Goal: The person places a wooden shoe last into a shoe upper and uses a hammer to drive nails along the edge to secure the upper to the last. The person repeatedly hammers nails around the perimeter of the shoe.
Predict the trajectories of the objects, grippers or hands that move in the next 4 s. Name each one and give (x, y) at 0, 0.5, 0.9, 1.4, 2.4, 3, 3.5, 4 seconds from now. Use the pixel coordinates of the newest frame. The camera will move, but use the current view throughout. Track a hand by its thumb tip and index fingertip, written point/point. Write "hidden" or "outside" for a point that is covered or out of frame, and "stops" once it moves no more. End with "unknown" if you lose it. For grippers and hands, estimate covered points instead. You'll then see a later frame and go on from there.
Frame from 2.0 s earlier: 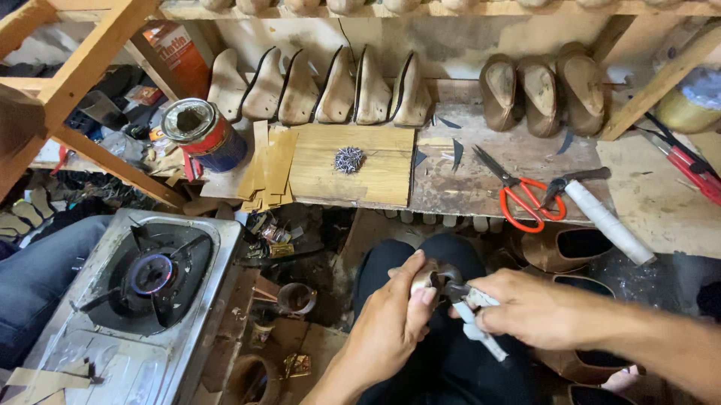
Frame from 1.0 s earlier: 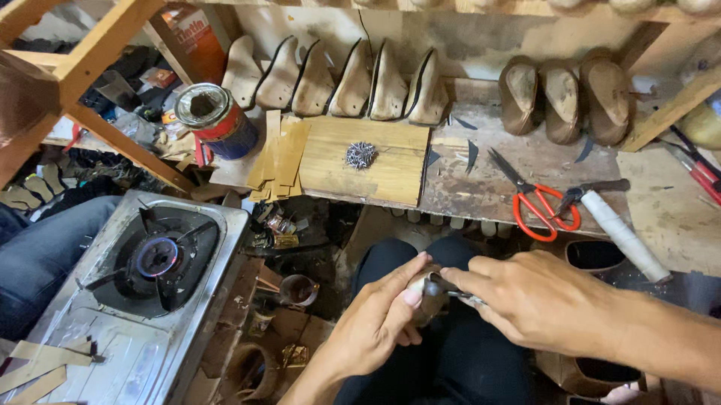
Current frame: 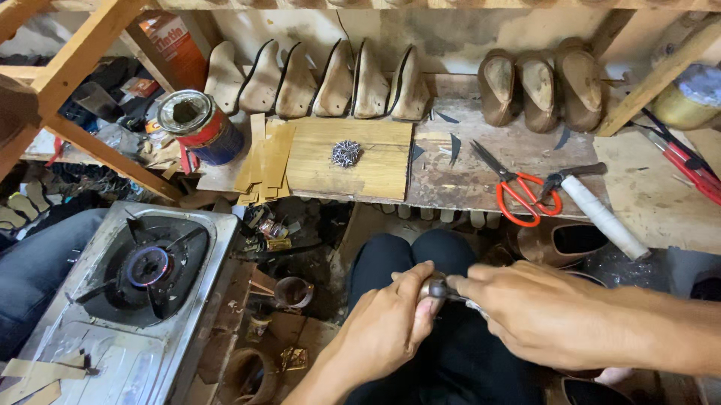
metal pincers with white-wrapped handles: (455, 295) (457, 293) (450, 295) (450, 302) (446, 328) (442, 341) (438, 350) (437, 359)
left hand: (429, 302)/(425, 263) (418, 283)/(419, 260) (412, 293)/(417, 260) (418, 282)/(420, 262) (421, 309)/(418, 285) (420, 318)/(416, 295) (420, 329)/(414, 305) (418, 340)/(414, 311)
right hand: (490, 318)/(463, 288) (465, 316)/(441, 283) (466, 313)/(449, 273) (473, 318)/(453, 277) (461, 353)/(449, 301) (446, 358)/(440, 310) (442, 366)/(440, 321) (444, 379)/(440, 331)

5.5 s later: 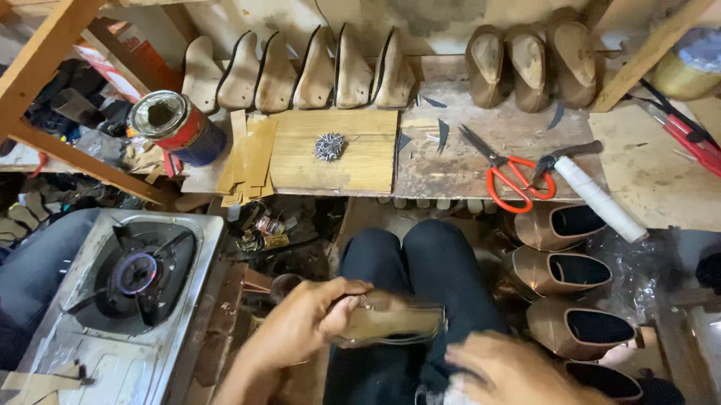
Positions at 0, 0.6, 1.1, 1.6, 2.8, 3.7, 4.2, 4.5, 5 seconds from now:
brown shoe upper on a wooden last: (389, 320) (423, 307) (424, 308) (420, 310) (419, 290) (418, 293) (417, 306) (412, 321) (394, 333)
hammer with a white-wrapped handle: (588, 188) (626, 196) (561, 311) (467, 286) (461, 215) (467, 258) (523, 261) (505, 275) (460, 330)
left hand: (352, 303)/(366, 291) (434, 239)/(434, 245) (434, 244)/(434, 249) (426, 243)/(427, 248) (387, 212)/(423, 217) (394, 213)/(420, 215) (383, 231)/(422, 251) (374, 251)/(418, 274) (347, 261)/(389, 281)
right hand: (461, 371)/(453, 349) (595, 236)/(616, 206) (544, 338)/(516, 323) (468, 309)/(472, 277) (473, 242)/(479, 216) (470, 299)/(474, 277) (513, 296)/(513, 265) (495, 312)/(487, 267) (486, 360)/(492, 309)

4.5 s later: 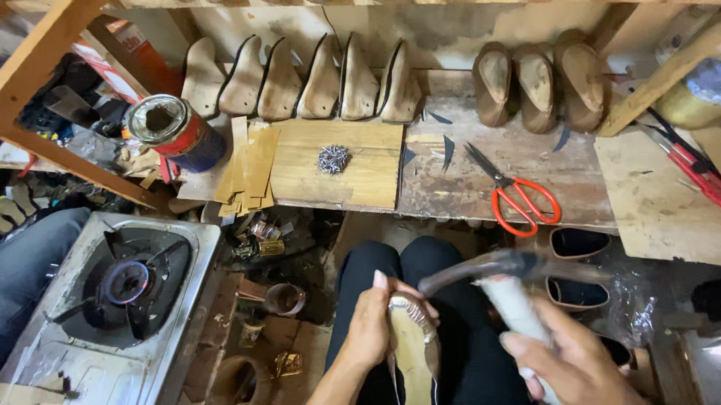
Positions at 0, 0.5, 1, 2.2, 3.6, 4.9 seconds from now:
brown shoe upper on a wooden last: (413, 349) (394, 358) (387, 358) (382, 353) (435, 311) (425, 344)
hammer with a white-wrapped handle: (516, 315) (466, 362) (506, 378) (465, 372) (560, 193) (560, 193)
left hand: (377, 274)/(420, 299) (348, 281)/(390, 304) (336, 286)/(377, 305) (329, 284)/(368, 301) (369, 214)/(393, 190) (404, 365)/(407, 284)
right hand: (498, 343)/(491, 294) (486, 389)/(493, 336) (480, 392)/(473, 337) (453, 387)/(448, 349) (470, 374)/(469, 320) (436, 339)/(420, 272)

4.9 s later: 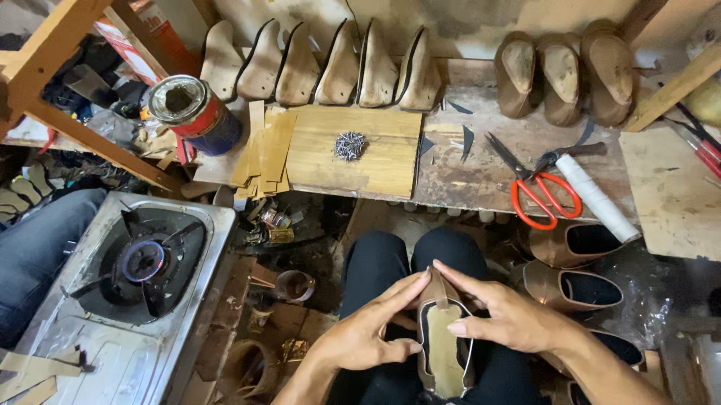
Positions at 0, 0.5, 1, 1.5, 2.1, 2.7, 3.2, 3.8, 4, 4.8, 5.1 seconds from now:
brown shoe upper on a wooden last: (443, 335) (445, 337) (449, 342) (443, 339) (427, 326) (428, 333) (434, 337) (426, 334) (426, 329) (423, 322) (435, 328)
metal pincers with white-wrapped handles: hidden hidden hidden hidden hidden (535, 340) (480, 332) (461, 322) (471, 287) (433, 203) (492, 319)
left hand: (423, 355)/(426, 275) (414, 350)/(439, 271) (465, 335)/(458, 260) (455, 327)/(444, 264) (431, 287)/(408, 242) (439, 309)/(416, 256) (444, 321)/(421, 260) (432, 306)/(419, 255) (434, 304)/(420, 255) (431, 302)/(414, 253) (447, 316)/(426, 261)
right hand: (454, 331)/(438, 264) (467, 331)/(442, 263) (466, 304)/(461, 289) (462, 300)/(460, 281) (456, 404)/(450, 398) (539, 383)/(526, 315) (481, 353)/(465, 346) (450, 335)/(442, 306) (469, 303)/(461, 271) (437, 215)/(433, 209) (497, 338)/(490, 336)

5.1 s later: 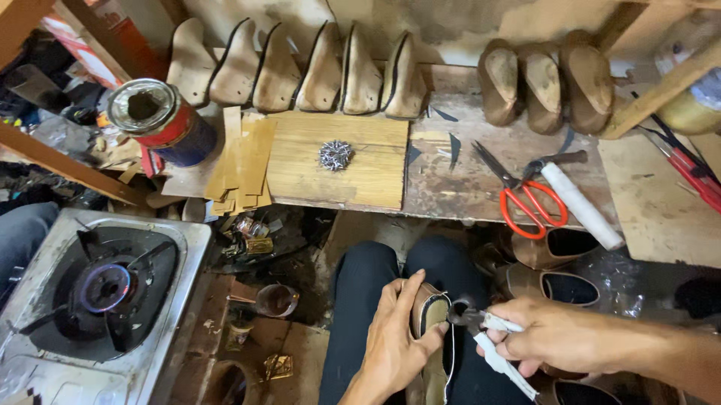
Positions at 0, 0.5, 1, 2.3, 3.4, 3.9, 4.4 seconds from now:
brown shoe upper on a wooden last: (431, 343) (449, 349) (423, 337) (430, 345) (430, 353) (431, 354) (437, 356)
metal pincers with white-wrapped handles: (488, 331) (508, 335) (451, 307) (473, 348) (458, 335) (470, 353) (469, 363)
left hand: (443, 330)/(419, 274) (462, 351)/(442, 287) (430, 315)/(405, 259) (429, 327)/(416, 272) (431, 335)/(421, 284) (423, 335)/(421, 298) (425, 343)/(427, 306)
right hand: (494, 350)/(486, 348) (515, 356)/(510, 361) (443, 317)/(444, 291) (474, 361)/(467, 327) (463, 355)/(448, 331) (474, 367)/(455, 357) (464, 363)/(454, 362)

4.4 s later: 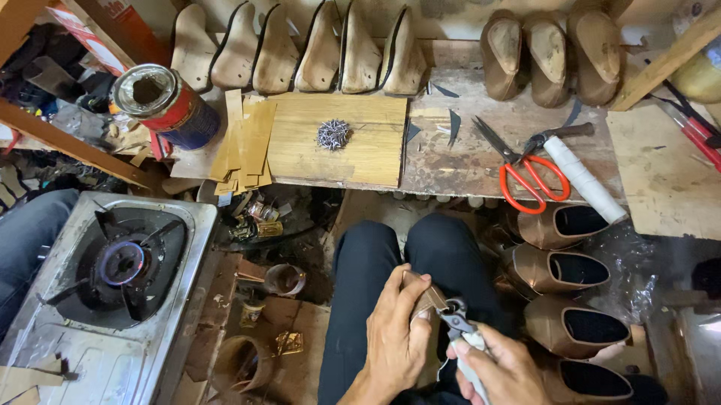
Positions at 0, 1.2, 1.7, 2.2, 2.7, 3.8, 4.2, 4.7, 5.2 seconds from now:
brown shoe upper on a wooden last: (431, 328) (432, 333) (435, 332) (431, 333) (432, 330) (454, 310) (446, 297) (176, 245) (75, 215)
metal pincers with white-wrapped handles: (466, 337) (489, 331) (479, 336) (478, 338) (469, 339) (529, 338) (512, 318) (473, 319) (461, 302)
left hand: (420, 316)/(422, 280) (427, 275)/(435, 286) (425, 272)/(434, 282) (426, 298)/(425, 261) (422, 307)/(423, 267) (435, 353)/(432, 306) (424, 348)/(415, 297) (212, 295)/(191, 275) (109, 257)/(26, 231)
right hand: (461, 337)/(452, 336) (483, 346)/(485, 356) (474, 345)/(469, 353) (483, 352)/(464, 328) (475, 357)/(452, 340) (526, 344)/(515, 343) (507, 315)/(498, 318) (463, 315)/(458, 306) (450, 309)/(434, 293)

